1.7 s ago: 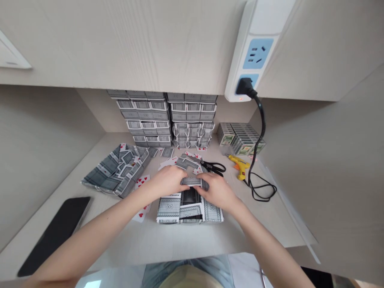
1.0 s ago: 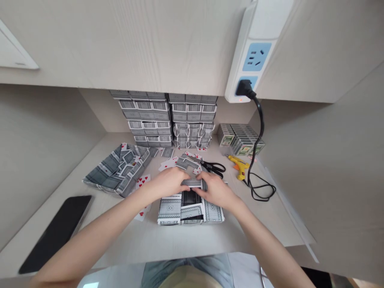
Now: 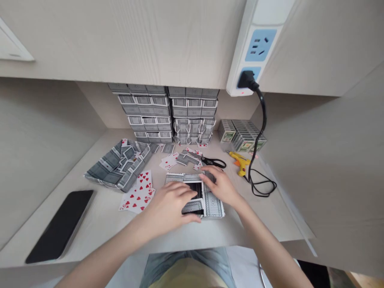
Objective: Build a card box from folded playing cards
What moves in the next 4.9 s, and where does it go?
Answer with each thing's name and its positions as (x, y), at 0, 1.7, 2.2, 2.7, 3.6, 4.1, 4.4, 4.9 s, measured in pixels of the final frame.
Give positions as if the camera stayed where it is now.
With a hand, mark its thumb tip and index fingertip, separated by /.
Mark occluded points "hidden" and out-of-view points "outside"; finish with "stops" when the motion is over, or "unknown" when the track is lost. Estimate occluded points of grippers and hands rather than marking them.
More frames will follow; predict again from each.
left hand: (199, 221)/(197, 196) (198, 217)/(191, 218) (176, 200)/(172, 202) unknown
right hand: (202, 177)/(200, 171) (209, 171)/(203, 172) (222, 173)/(217, 169) (217, 208)/(216, 192) (198, 214)/(195, 196) (190, 183)/(188, 178) (189, 183)/(189, 177) (190, 186)/(191, 168)

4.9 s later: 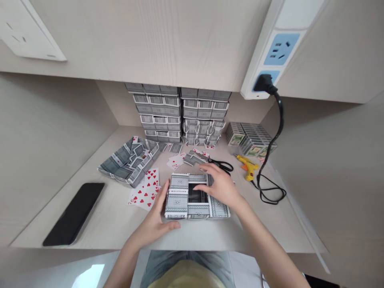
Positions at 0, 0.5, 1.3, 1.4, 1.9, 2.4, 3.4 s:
card box with square opening: (196, 197) (197, 197) (197, 197) (197, 196) (197, 197) (198, 197) (189, 172)
left hand: (179, 224)/(166, 183) (162, 198)/(166, 178) (167, 198)/(170, 179) (167, 198)/(170, 179) (167, 199)/(169, 179) (181, 221)/(170, 185) (173, 194)/(156, 167)
right hand: (197, 186)/(199, 169) (204, 185)/(202, 173) (197, 184)/(200, 177) (198, 184)/(200, 177) (201, 184)/(204, 168) (229, 225)/(225, 193) (207, 190)/(216, 168)

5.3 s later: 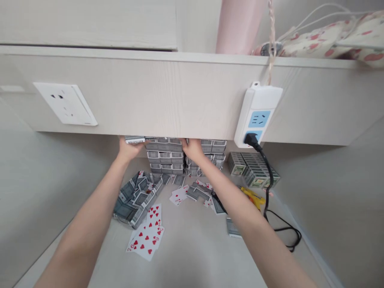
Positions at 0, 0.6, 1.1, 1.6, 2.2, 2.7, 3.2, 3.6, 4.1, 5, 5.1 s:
black scissors: (215, 196) (215, 196) (215, 196) (220, 198) (221, 199) (228, 197) (229, 197) (230, 200) (230, 200) (227, 196) (227, 196)
folded grey-backed card: hidden hidden hidden hidden hidden (196, 191) (198, 192) (190, 200) (187, 199) (171, 191) (171, 191)
folded hearts card strip: hidden hidden hidden hidden hidden (206, 196) (206, 196) (205, 201) (207, 200) (202, 202) (202, 202)
ten of hearts card: (154, 214) (154, 214) (154, 214) (164, 213) (182, 211) (182, 207) (181, 212) (179, 218) (177, 227) stops
right hand: (181, 138)/(177, 133) (176, 123)/(177, 121) (199, 189)/(192, 183) (222, 206)/(222, 194) (226, 208)/(226, 200) (233, 208)/(233, 201) (232, 206)/(233, 200) (215, 210)/(211, 199) (216, 205)/(211, 202) (235, 204)/(233, 197) (235, 204)/(232, 196)

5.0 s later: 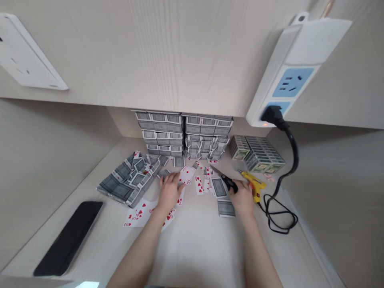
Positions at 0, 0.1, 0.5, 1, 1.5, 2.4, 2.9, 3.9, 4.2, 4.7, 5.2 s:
black scissors: (226, 180) (226, 180) (228, 180) (223, 186) (216, 193) (223, 193) (222, 196) (202, 211) (207, 211) (202, 217) (195, 216)
diamonds playing card piece: (187, 174) (186, 175) (186, 180) (177, 172) (183, 176) (194, 191) (191, 181) (183, 173) (185, 186) (181, 179) (185, 183)
left hand: (183, 185)/(181, 174) (182, 185)/(181, 173) (181, 181)/(180, 181) (181, 176)/(178, 182) (184, 181)/(185, 182) (187, 192)/(189, 188) (189, 184)/(188, 192) (183, 182)/(185, 186) (178, 182)/(182, 178) (179, 180)/(176, 178) (182, 183)/(182, 188)
right hand: (233, 188)/(232, 181) (234, 188)/(231, 180) (235, 188)/(234, 180) (224, 185)/(229, 184) (226, 198)/(219, 192) (235, 199)/(225, 192) (238, 205)/(221, 194) (216, 224)/(196, 208) (223, 225)/(202, 209) (213, 231)/(199, 212) (203, 230)/(190, 211)

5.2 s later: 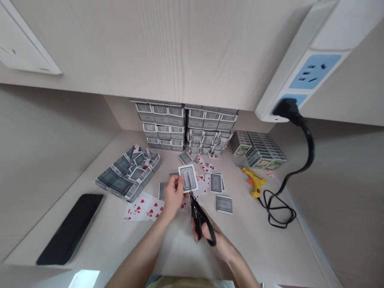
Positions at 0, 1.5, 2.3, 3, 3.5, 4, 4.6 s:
right hand: (205, 225)/(191, 205) (200, 224)/(189, 204) (199, 225)/(191, 203) (197, 225)/(191, 204) stops

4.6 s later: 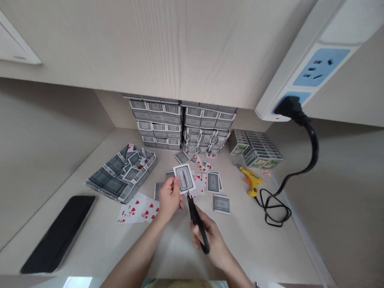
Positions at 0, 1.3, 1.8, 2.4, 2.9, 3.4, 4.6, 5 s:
black scissors: (194, 213) (196, 215) (198, 215) (197, 216) (200, 213) (200, 213) (224, 188) (228, 194)
diamonds playing card piece: (184, 178) (184, 181) (186, 184) (186, 185) (190, 187) (191, 189) (197, 195) (197, 195)
left hand: (180, 178)/(180, 187) (179, 177)/(181, 185) (181, 179)/(184, 185) (182, 180)/(184, 186) (185, 182)/(187, 189) (187, 183)/(185, 193) (163, 181)/(162, 174) (131, 191)/(126, 192)
right hand: (193, 225)/(189, 204) (194, 225)/(192, 213) (195, 224)/(195, 215) (194, 225)/(195, 217) (198, 225)/(198, 218) (198, 223)/(199, 220) (231, 196)/(228, 191) (178, 215)/(173, 206)

